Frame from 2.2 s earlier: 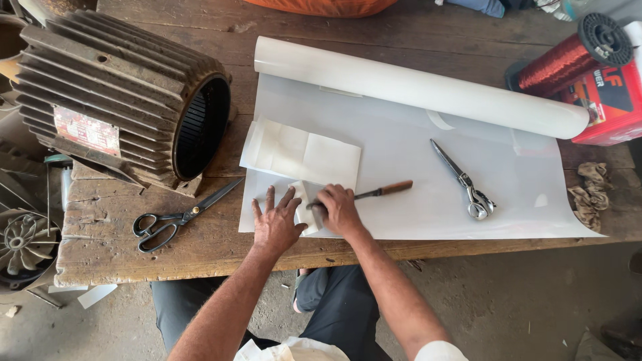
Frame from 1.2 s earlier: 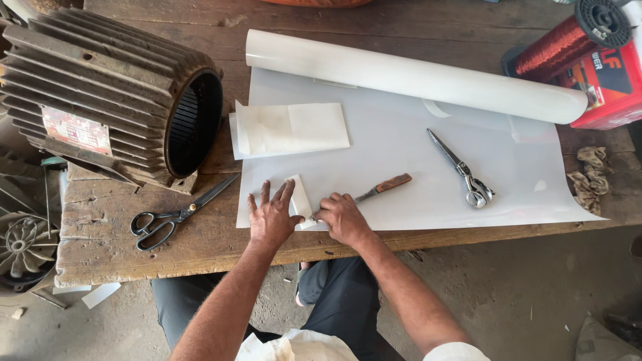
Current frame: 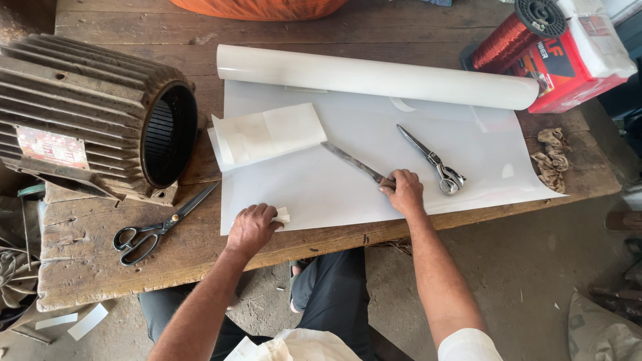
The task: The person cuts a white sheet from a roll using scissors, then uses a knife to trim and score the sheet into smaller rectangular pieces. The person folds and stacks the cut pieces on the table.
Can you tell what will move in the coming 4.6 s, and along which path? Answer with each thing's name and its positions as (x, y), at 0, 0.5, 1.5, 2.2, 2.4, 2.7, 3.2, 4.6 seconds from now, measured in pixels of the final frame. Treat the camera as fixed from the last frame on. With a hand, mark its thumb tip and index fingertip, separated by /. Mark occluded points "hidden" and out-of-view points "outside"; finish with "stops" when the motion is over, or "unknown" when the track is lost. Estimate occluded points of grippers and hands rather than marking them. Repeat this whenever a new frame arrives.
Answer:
long knife with wooden handle: (365, 168) (337, 221) (340, 225) (340, 216) (340, 220) (340, 223) (339, 223) (253, 283)
folded white strip: (275, 216) (283, 229) (283, 250) stops
left hand: (282, 226)/(271, 217) (287, 230)/(278, 225) (278, 254)/(293, 243) (281, 256)/(295, 241) (278, 253)/(292, 243) (276, 253)/(290, 243) (278, 254)/(294, 242) (283, 263)/(295, 240)
right hand: (379, 189)/(392, 179) (359, 257)/(368, 256) (354, 272)/(366, 272) (357, 267)/(369, 264) (360, 267)/(373, 265) (354, 270)/(366, 268) (335, 271)/(348, 269) (237, 318)/(248, 305)

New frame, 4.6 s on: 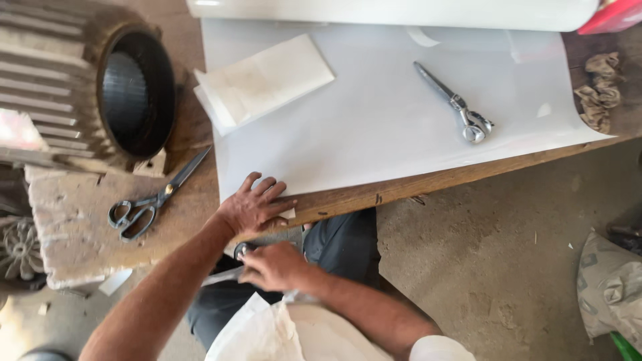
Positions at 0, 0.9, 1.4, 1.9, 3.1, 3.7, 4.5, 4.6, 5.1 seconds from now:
long knife with wooden handle: (237, 273) (318, 248) (329, 228) (328, 228) (314, 223) (312, 223) (302, 223) (302, 225) (272, 249)
folded white strip: (285, 214) (279, 163) (266, 159) (257, 132) (246, 135) stops
curved white strip: hidden hidden hidden (263, 146) (260, 216) (263, 221) stops
left hand: (286, 225)/(297, 201) (284, 184)/(293, 137) (272, 181)/(269, 153) (235, 152)/(257, 150) (255, 220)/(255, 209) (257, 227)/(267, 211) (257, 229)/(266, 211) stops
right hand: (239, 284)/(251, 270) (348, 261)/(358, 257) (357, 248)/(365, 247) (355, 250)/(363, 248) (333, 232)/(345, 229) (323, 232)/(336, 227) (311, 232)/(325, 226) (313, 235)/(327, 229) (270, 250)/(286, 246)

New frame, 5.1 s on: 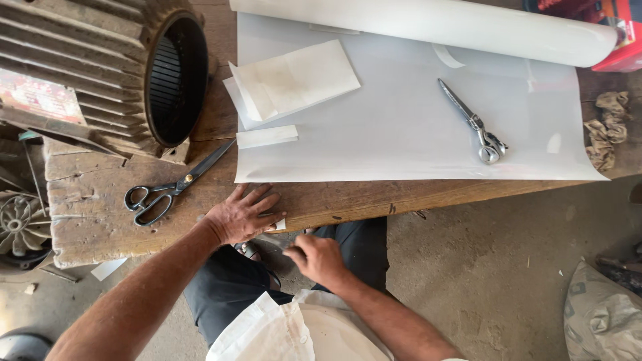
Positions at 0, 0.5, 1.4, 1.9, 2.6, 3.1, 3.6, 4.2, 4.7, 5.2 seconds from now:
long knife with wooden handle: (286, 251) (250, 286) (318, 270) (331, 263) (332, 254) (346, 250) (341, 240) (345, 240) (331, 227) (329, 222)
folded white strip: (267, 136) (267, 136) (267, 136) (252, 136) (259, 120) (259, 177) (258, 168) (264, 170) (263, 215) (277, 216)
curved white strip: (278, 224) (269, 221) (322, 124) (400, 143) stops
curved white strip: hidden hidden (376, 132) (463, 120) stops
left hand: (265, 231)/(283, 213) (254, 234)/(280, 211) (362, 133)/(372, 127) (307, 146)/(309, 127) (263, 136)/(270, 124) (286, 201)/(277, 170) (272, 196)/(263, 158) (246, 175)/(259, 172) (266, 223)/(256, 213) (270, 220)/(293, 207)
right hand: (284, 251)/(299, 249) (276, 289)/(286, 274) (340, 282)/(351, 275) (363, 279)/(374, 275) (363, 274)/(372, 273) (372, 269)/(379, 268) (368, 261)/(377, 260) (372, 262)/(378, 260) (357, 245)/(368, 244) (346, 235)/(359, 231)

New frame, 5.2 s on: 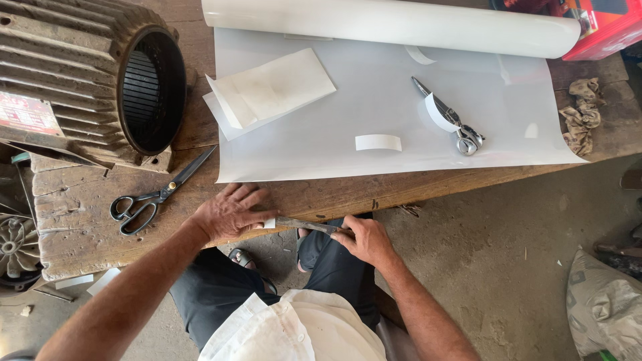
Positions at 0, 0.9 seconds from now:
long knife with wooden handle: (316, 226) (301, 235)
right hand: (333, 236)/(346, 232) (306, 243)/(321, 241)

